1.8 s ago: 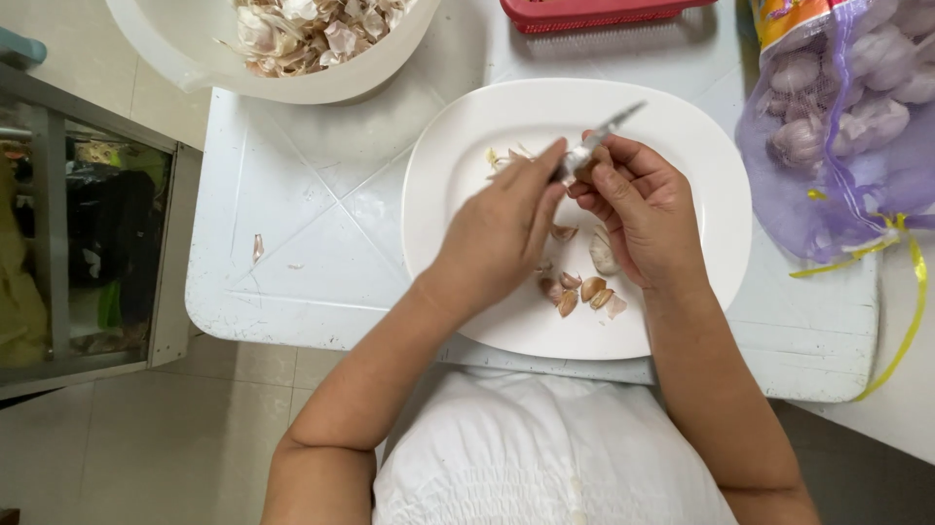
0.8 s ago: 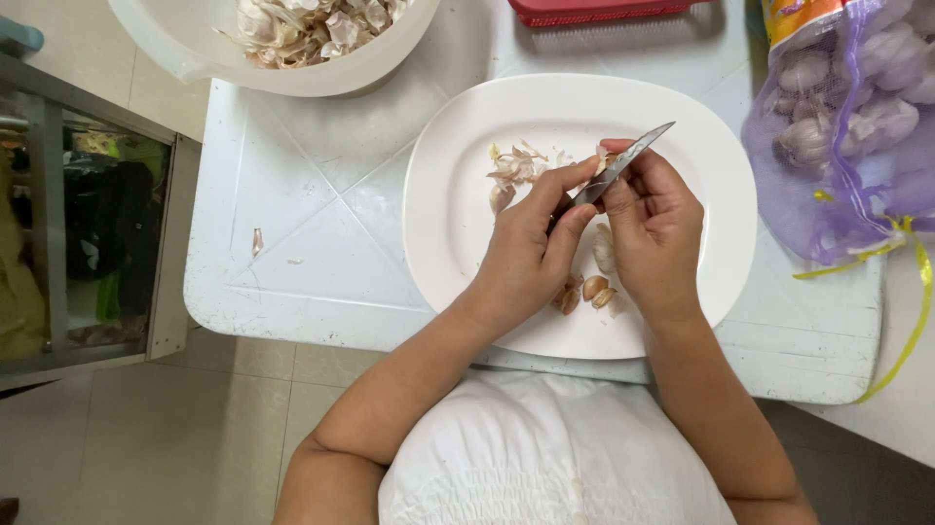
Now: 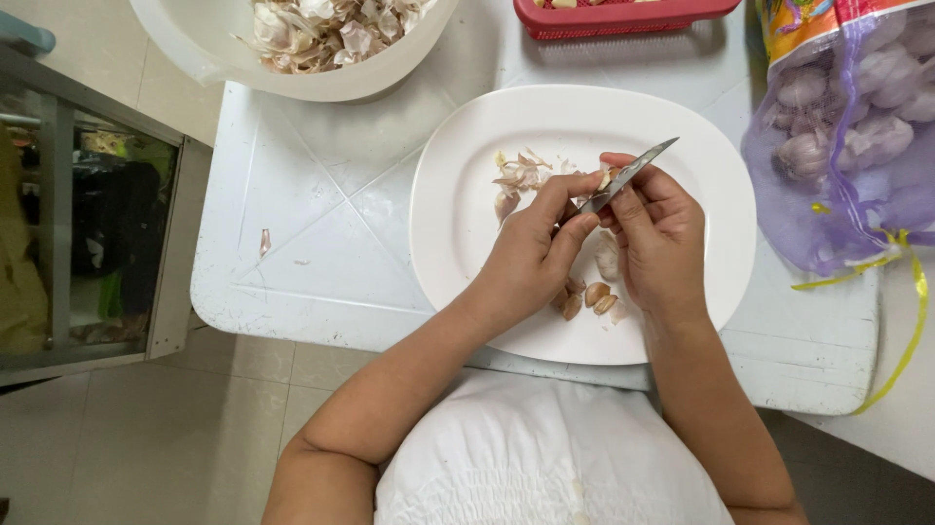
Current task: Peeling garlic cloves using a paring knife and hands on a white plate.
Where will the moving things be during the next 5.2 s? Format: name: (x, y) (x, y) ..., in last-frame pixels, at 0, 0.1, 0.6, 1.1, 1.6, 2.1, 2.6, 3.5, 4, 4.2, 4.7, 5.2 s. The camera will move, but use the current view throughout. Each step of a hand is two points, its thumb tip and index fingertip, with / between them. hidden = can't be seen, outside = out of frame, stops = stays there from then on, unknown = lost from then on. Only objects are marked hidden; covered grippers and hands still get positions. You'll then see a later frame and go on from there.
paring knife with dark green handle: (590, 207) (589, 207) (588, 188) (573, 207) (555, 174) (532, 175) (585, 225) (567, 223) (563, 222) (567, 218) (576, 224) (573, 217)
garlic clove: (605, 179) (604, 181) (605, 184) (600, 189) (606, 199) (608, 184) (608, 191) stops
left hand: (590, 214)/(600, 180) (587, 216)/(599, 181) (580, 199)/(587, 177) (568, 194)/(582, 187) (547, 182)/(558, 166) (531, 183)/(525, 136) (581, 240)/(595, 183) (559, 228)/(587, 187) (579, 231)/(604, 177) (558, 223)/(582, 185) (580, 233)/(601, 177) (567, 224)/(592, 183)
right hand: (614, 183)/(610, 154) (610, 187)/(606, 158) (601, 189)/(606, 155) (613, 193)/(607, 162) (625, 199)/(612, 167) (626, 196)/(619, 157) (612, 206)/(628, 180) (607, 210)/(620, 174) (607, 208)/(618, 174) (613, 208)/(618, 176) (607, 205)/(617, 172) (604, 208)/(621, 177)

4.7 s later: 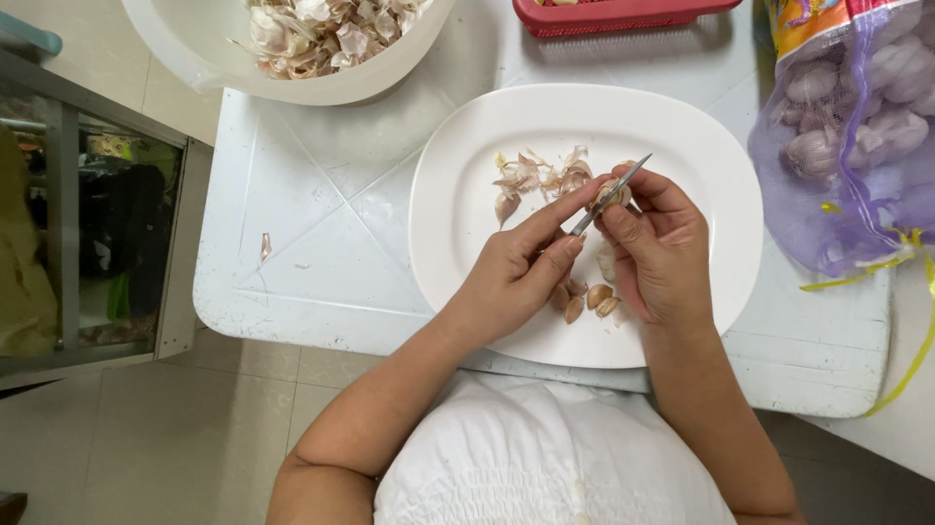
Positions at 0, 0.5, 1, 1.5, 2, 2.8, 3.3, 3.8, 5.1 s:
right hand: (609, 209)/(620, 175) (606, 212)/(625, 180) (601, 215)/(619, 180) (601, 217)/(621, 190) (614, 219)/(620, 186) (616, 213)/(615, 182) (616, 213)/(612, 181) (617, 216)/(606, 189) (609, 228)/(611, 187)

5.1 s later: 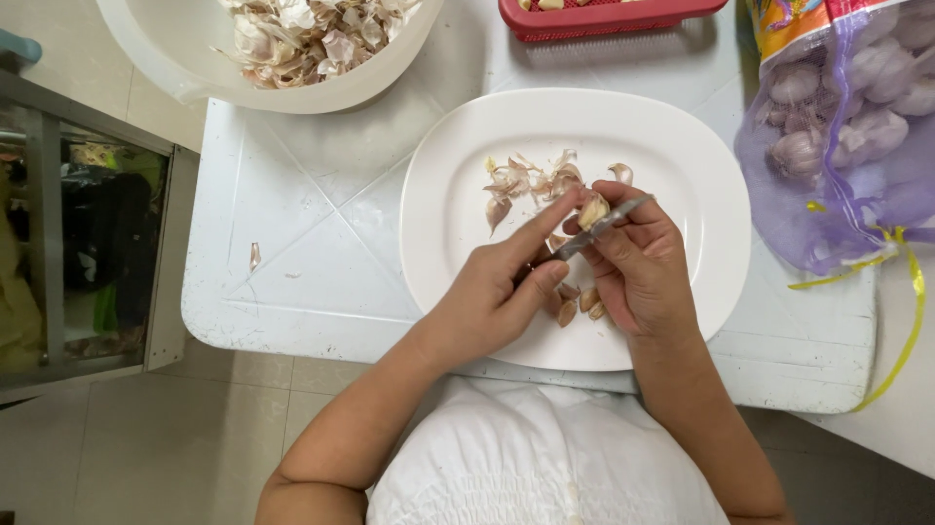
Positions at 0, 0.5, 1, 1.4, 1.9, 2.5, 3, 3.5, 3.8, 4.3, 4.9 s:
paring knife with dark green handle: (565, 251) (569, 241) (569, 251) (569, 240) (535, 225) (530, 221) (548, 214) (530, 205) (516, 201) (506, 208) (502, 210)
garlic clove: (593, 213) (594, 219) (592, 219) (591, 220) (586, 220) (578, 226) (572, 223) (568, 215) (558, 206) stops
left hand: (566, 262)/(580, 182) (567, 262)/(597, 211) (564, 268)/(583, 204) (565, 249)/(594, 196) (529, 232)/(554, 188) (573, 240)/(563, 185) (560, 231)/(575, 201) (558, 209)/(571, 190) (541, 194)/(557, 182) (559, 212)/(552, 185) (539, 209)/(540, 197)
right hand: (600, 232)/(600, 191) (604, 229)/(597, 196) (597, 232)/(592, 198) (595, 229)/(590, 197) (600, 236)/(585, 191) (579, 236)/(582, 202) (588, 229)/(588, 207) (586, 223)/(578, 200) (588, 214)/(576, 199) (564, 214)/(564, 189) (555, 218)/(564, 192)

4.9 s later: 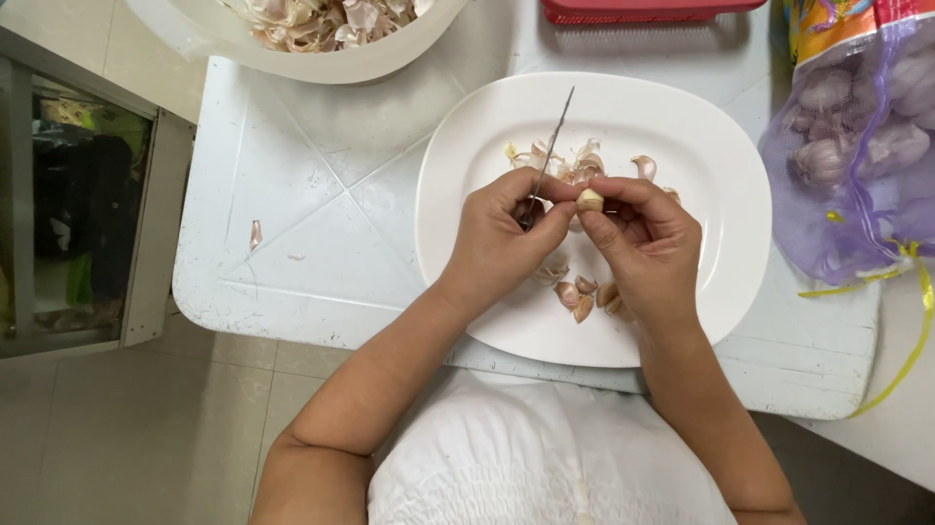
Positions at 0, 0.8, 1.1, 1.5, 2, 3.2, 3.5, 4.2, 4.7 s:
paring knife with dark green handle: (532, 203) (537, 200) (604, 198) (631, 209) (642, 180) (662, 182) (659, 182) (627, 145) (632, 147)
garlic clove: (589, 203) (590, 202) (632, 185) (657, 177) (669, 145) (682, 148) (681, 148) (680, 147) (691, 150)
left hand: (572, 204)/(574, 191) (574, 207)/(573, 196) (595, 208)/(619, 164) (635, 221)/(656, 164) (643, 186)/(673, 137) (659, 197)/(684, 141) (653, 192)/(679, 145) (624, 148)/(646, 112) (628, 156)/(651, 116)
right hand: (586, 215)/(597, 187) (585, 212)/(597, 191) (619, 196)/(641, 172) (641, 189)/(671, 173) (653, 154)/(686, 140) (671, 163)/(702, 148) (669, 162)/(699, 154) (668, 156)/(700, 142) (704, 156)/(706, 129)

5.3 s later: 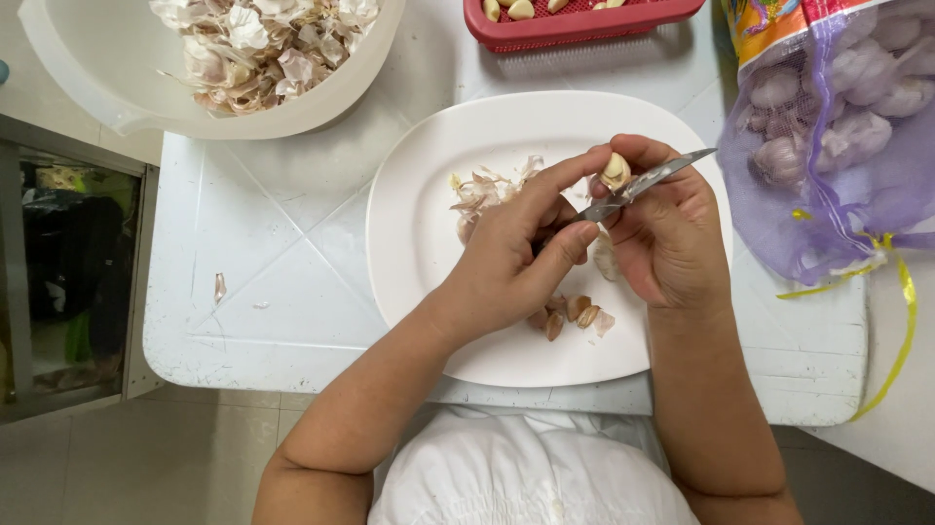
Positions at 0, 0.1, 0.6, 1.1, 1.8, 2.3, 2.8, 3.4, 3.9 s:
paring knife with dark green handle: (590, 214) (590, 213) (585, 209) (587, 211) (550, 266) (544, 305) (561, 290) (545, 284) (524, 268)
garlic clove: (615, 172) (614, 171) (613, 169) (614, 181) (595, 231) (579, 260) (571, 258) (580, 261) (572, 251)
left hand: (584, 228)/(602, 156) (582, 230)/(600, 154) (583, 223)/(601, 153) (582, 229)/(599, 171) (543, 284)/(561, 227) (540, 323)/(553, 258) (543, 311)/(566, 266) (541, 286)/(568, 255) (522, 274)/(542, 239)
right hand: (621, 200)/(618, 145) (622, 195)/(618, 143) (624, 193)/(623, 138) (624, 203)/(621, 156) (604, 246)/(591, 210) (587, 279)/(580, 240) (586, 278)/(580, 243) (583, 268)/(583, 247) (590, 263)/(585, 234)

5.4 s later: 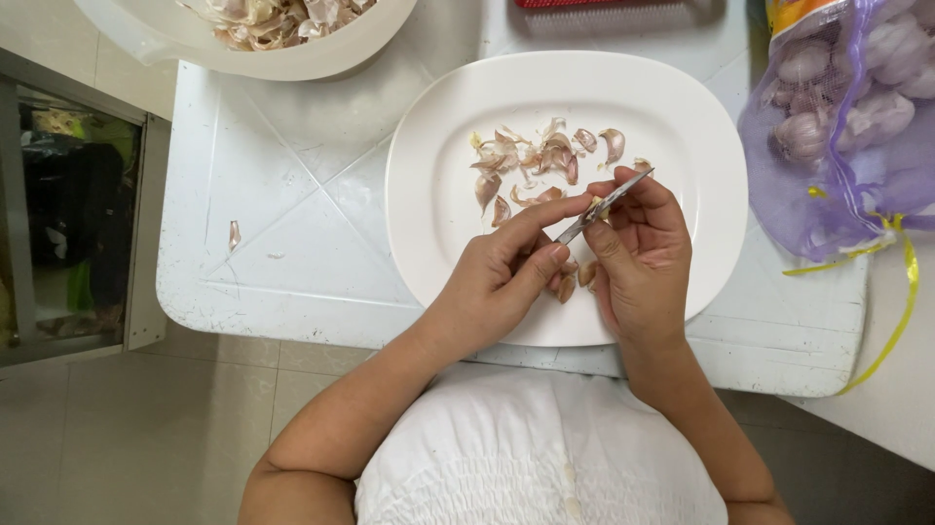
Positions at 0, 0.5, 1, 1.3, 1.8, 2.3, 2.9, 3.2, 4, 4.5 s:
paring knife with dark green handle: (565, 236) (547, 220) (533, 219) (539, 220) (565, 238) (559, 237) (573, 242) (555, 234) (552, 255) (553, 254)
garlic clove: (596, 209) (602, 205) (600, 206) (598, 210) (596, 213) (604, 209) (599, 211) (597, 207) (591, 226) (589, 236)
left hand: (575, 241)/(600, 196) (539, 226)/(564, 185) (531, 223)/(549, 181) (537, 231)/(556, 181) (558, 253)/(584, 201) (559, 252)/(583, 190) (560, 258)/(590, 213) (553, 250)/(583, 201) (550, 268)/(578, 211) (555, 265)/(576, 230)
right hand: (590, 223)/(621, 175) (605, 222)/(625, 180) (617, 213)/(603, 180) (611, 217)/(597, 178) (599, 223)/(598, 189) (610, 224)/(615, 190) (599, 225)/(600, 193) (607, 218)/(601, 187) (596, 237)/(601, 204) (591, 252)/(598, 201)

